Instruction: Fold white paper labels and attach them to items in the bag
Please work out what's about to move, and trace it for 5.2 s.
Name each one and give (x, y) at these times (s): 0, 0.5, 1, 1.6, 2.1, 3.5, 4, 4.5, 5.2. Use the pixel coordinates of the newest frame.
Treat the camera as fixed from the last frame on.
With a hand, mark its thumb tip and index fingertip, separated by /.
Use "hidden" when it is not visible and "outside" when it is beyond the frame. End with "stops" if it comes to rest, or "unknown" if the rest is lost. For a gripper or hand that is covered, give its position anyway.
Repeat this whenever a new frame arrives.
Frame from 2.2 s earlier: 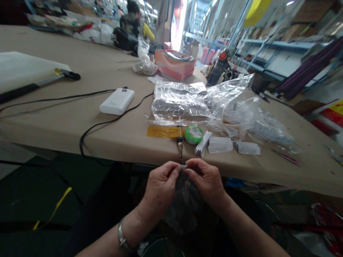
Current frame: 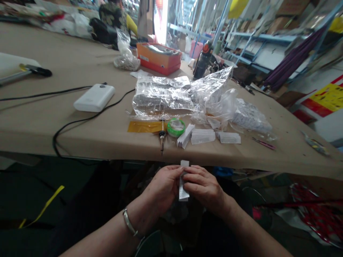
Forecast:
white paper label: hidden (232, 137) (229, 148) (177, 184) (176, 185) (172, 196) (169, 197) (163, 193) (159, 159)
left hand: (190, 170)/(192, 169) (187, 170)/(188, 170) (187, 172)/(188, 172) (186, 173)/(186, 172) (185, 172)/(185, 172) (186, 183)/(187, 191) (182, 180)/(183, 190) (176, 178)/(178, 184) (160, 160)/(163, 163)
right hand: (188, 187)/(185, 190) (216, 156)/(225, 140) (229, 159)/(225, 157) (183, 194)/(178, 195) (183, 198)/(180, 187) (182, 185)/(177, 171) (181, 180)/(179, 169) (173, 173)/(174, 176) (164, 159)/(164, 162)

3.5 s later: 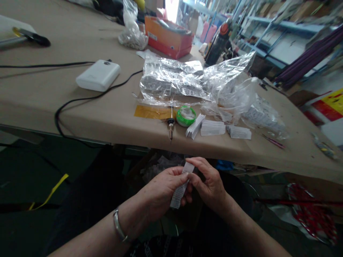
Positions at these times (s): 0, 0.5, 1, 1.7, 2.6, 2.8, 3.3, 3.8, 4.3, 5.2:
white paper label: (182, 186) (179, 186) (172, 182) (168, 147) (169, 144) hidden hidden hidden hidden hidden
white paper label: hidden hidden hidden hidden hidden hidden (195, 137) (191, 156) (188, 172) hidden
white paper label: hidden hidden hidden hidden hidden hidden hidden hidden (212, 139) (185, 168)
left hand: (195, 174)/(195, 182) (191, 171)/(191, 181) (184, 168)/(186, 174) (168, 148)/(171, 151) (169, 146)/(172, 150) (167, 153)/(170, 150) (177, 159)/(178, 163) (197, 153)/(198, 154) (198, 160)/(198, 160) (192, 167)/(191, 171)
right hand: (190, 175)/(185, 161) (190, 170)/(187, 159) (181, 162)/(182, 166) (173, 148)/(171, 150) (173, 147)/(172, 148) (185, 150)/(184, 150) (197, 144)/(193, 143) (202, 157)/(201, 145) (214, 147)/(209, 147) unknown

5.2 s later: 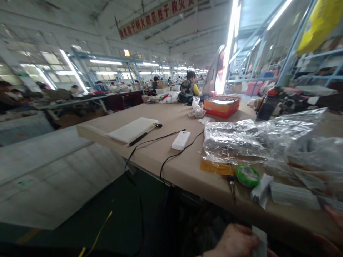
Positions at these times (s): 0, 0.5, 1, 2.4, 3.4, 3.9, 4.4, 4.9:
white paper label: (259, 243) outside outside hidden hidden hidden hidden hidden
white paper label: hidden hidden outside outside outside outside outside (242, 248)
left hand: (271, 246)/(270, 252) (258, 240)/(263, 245) (268, 246)/(268, 244) (265, 238)/(266, 243) outside outside (269, 255)/outside (254, 235)/(257, 248)

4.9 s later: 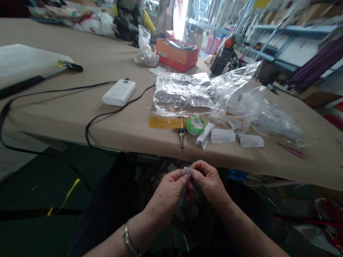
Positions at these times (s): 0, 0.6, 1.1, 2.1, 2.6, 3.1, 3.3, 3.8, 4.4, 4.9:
white paper label: (183, 186) (182, 159) (182, 156) hidden hidden hidden hidden hidden hidden hidden
white paper label: hidden hidden hidden (206, 136) (207, 140) (208, 154) (199, 174) (187, 187) (194, 188) (205, 203)
white paper label: hidden hidden hidden hidden hidden hidden hidden hidden (216, 144) (208, 181)
left hand: (193, 174)/(194, 182) (181, 159)/(184, 160) (181, 155)/(184, 158) (177, 163)/(179, 157) (203, 165)/(203, 169) (204, 156)/(207, 164) (208, 163)/(205, 165) (197, 170)/(193, 172) (201, 174)/(200, 175) (213, 173)/(215, 171)
right hand: (189, 170)/(191, 174) (184, 157)/(183, 161) (185, 155)/(184, 158) (206, 153)/(205, 143) (205, 154)/(205, 145) (211, 168)/(206, 169) (205, 188)/(199, 191) (196, 131)/(193, 120) (217, 154)/(216, 144) (214, 185)/(209, 186)

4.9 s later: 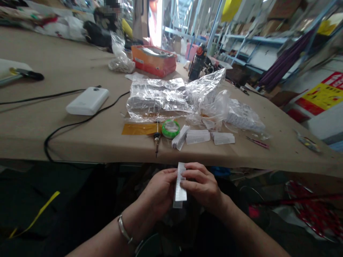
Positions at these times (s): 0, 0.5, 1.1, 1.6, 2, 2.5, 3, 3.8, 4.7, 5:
white paper label: (181, 182) (179, 186) (175, 189) (170, 209) hidden hidden hidden hidden hidden hidden
white paper label: hidden hidden (221, 149) (172, 185) (165, 188) (164, 193) (163, 202) (162, 201) (156, 198) (154, 182)
left hand: (186, 174)/(188, 172) (187, 175)/(188, 173) (181, 177)/(183, 176) (179, 177)/(179, 175) (171, 177)/(168, 176) (170, 178)/(173, 178) (173, 187)/(175, 194) (173, 187)/(174, 190) (166, 183)/(168, 188) (162, 178)/(164, 182)
right hand: (186, 185)/(182, 187) (183, 191)/(177, 193) (222, 156)/(218, 153) (176, 196)/(170, 197) (169, 199)/(164, 201) (171, 196)/(171, 184) (169, 182)/(172, 184) (166, 193)/(164, 174) (164, 179)/(167, 181) (158, 174)/(161, 177)

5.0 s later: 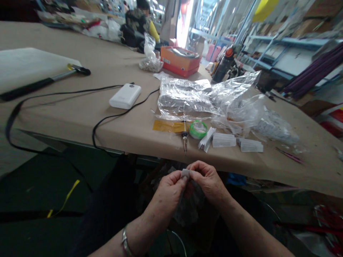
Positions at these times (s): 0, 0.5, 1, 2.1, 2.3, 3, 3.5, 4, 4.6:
white paper label: (184, 178) (185, 160) (185, 158) hidden hidden hidden hidden hidden hidden
white paper label: hidden hidden hidden (210, 150) (208, 166) (197, 190) (201, 206) hidden hidden
white paper label: hidden hidden hidden hidden hidden (222, 150) (203, 184) (202, 192) (200, 193)
left hand: (193, 176)/(194, 181) (186, 160)/(188, 162) (184, 157)/(186, 161) (190, 169)/(191, 171) (203, 166)/(205, 169) (206, 175)/(204, 174) (208, 175)/(210, 173) (211, 178)/(215, 177) (208, 178)/(207, 176)
right hand: (189, 171)/(191, 175) (187, 159)/(188, 162) (188, 157)/(187, 160) (212, 159)/(208, 158) (213, 178)/(208, 177) (222, 157)/(218, 152) (208, 195)/(202, 198) (206, 199)/(201, 204) (240, 160)/(248, 147)

